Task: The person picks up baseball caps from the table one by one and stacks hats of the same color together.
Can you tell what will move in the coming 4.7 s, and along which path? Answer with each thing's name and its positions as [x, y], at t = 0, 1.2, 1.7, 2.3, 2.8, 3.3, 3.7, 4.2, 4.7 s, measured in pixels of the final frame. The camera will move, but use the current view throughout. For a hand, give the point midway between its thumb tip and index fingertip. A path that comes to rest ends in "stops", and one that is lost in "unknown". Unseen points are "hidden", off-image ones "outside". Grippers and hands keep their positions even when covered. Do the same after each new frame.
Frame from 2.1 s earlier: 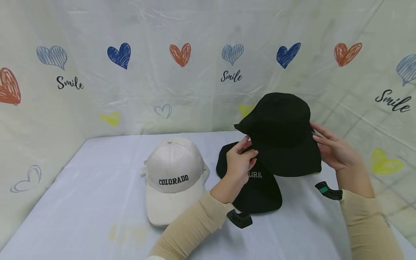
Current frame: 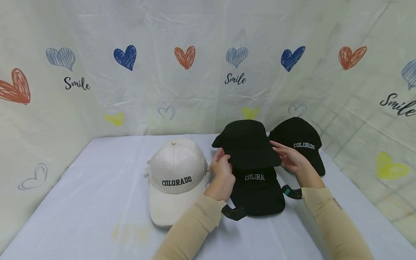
plain black baseball cap: [246, 144] [251, 154] [252, 159] [252, 163] [252, 164] stops
left hand: [231, 151] [234, 162] [235, 167] [235, 170] [236, 172] [237, 174] [237, 176] stops
right hand: [279, 145] [283, 156] [284, 163] [281, 167] [282, 168] [285, 171] [285, 173] stops

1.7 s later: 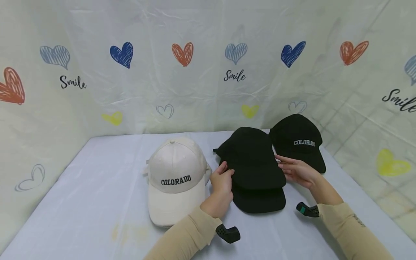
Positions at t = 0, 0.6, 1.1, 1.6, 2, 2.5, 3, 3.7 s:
plain black baseball cap: [252, 157] [252, 162] stops
left hand: [235, 165] [235, 169] [236, 170] [237, 172] [237, 174] [237, 176] [237, 176] [254, 155]
right hand: [284, 161] [282, 165] [283, 166] [285, 169] [285, 171] [285, 173] [285, 173] [292, 161]

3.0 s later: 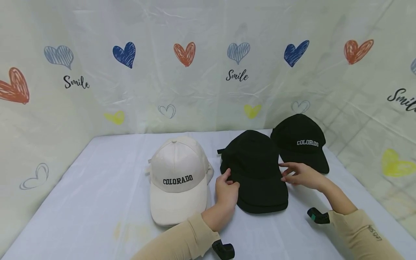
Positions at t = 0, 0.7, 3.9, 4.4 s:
black COLORADO baseball cap: [301, 142] [301, 142] [305, 142] [310, 139]
left hand: [239, 176] [256, 155] [302, 160] [307, 161]
right hand: [288, 173] [294, 162] [336, 157] [343, 155]

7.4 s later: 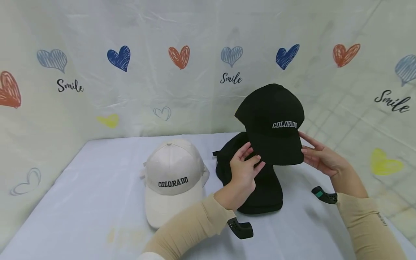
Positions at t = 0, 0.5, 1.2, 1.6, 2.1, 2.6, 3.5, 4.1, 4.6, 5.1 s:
black COLORADO baseball cap: [273, 124] [257, 128] [246, 135] [246, 135] [246, 138] [249, 142] [249, 143] [250, 147] [250, 151] [249, 157]
left hand: [261, 149] [247, 153] [238, 159] [238, 159] [238, 162] [239, 165] [241, 160] [240, 166] [240, 171] [239, 179]
right hand: [307, 142] [293, 143] [283, 146] [282, 148] [282, 152] [284, 155] [287, 155] [287, 161] [285, 165] [283, 170]

